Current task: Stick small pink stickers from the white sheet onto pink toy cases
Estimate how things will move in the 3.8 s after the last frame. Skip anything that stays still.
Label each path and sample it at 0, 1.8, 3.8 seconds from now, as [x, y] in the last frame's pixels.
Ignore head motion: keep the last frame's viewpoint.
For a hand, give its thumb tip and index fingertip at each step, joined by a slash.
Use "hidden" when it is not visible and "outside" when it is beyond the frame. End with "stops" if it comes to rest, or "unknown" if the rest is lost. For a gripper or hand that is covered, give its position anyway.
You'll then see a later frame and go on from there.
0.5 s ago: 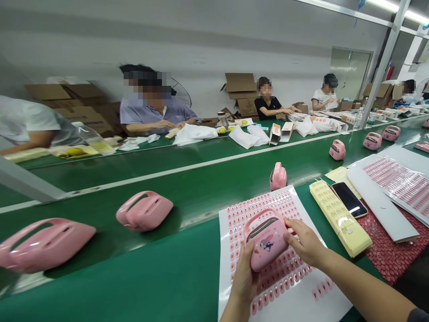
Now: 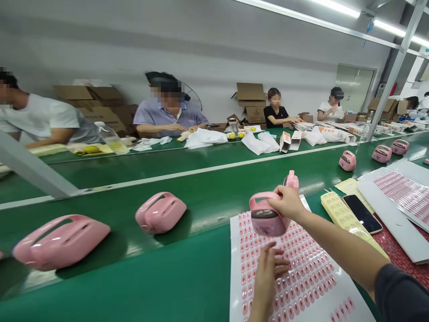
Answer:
pink toy case with handle: [269, 216] [210, 202] [210, 202]
pink toy case with handle: [292, 182] [282, 249] [287, 257]
left hand: [278, 248]/[282, 250] [273, 248]/[274, 236] [278, 253]/[270, 240]
right hand: [269, 201]/[275, 201] [369, 239]/[366, 240] [303, 260]/[308, 256]

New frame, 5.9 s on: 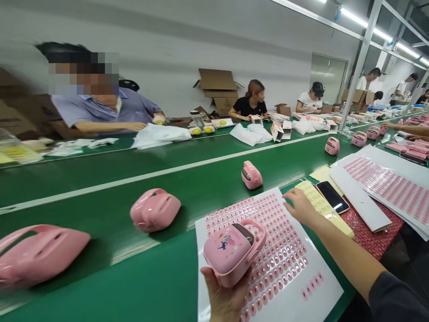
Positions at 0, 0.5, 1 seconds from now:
pink toy case with handle: [231, 251] [224, 251] [217, 260]
left hand: [193, 270]/[218, 241] [192, 271]/[210, 247] [187, 278]/[214, 244]
right hand: [285, 203]/[280, 198] [254, 200]/[251, 202] [228, 254]/[238, 256]

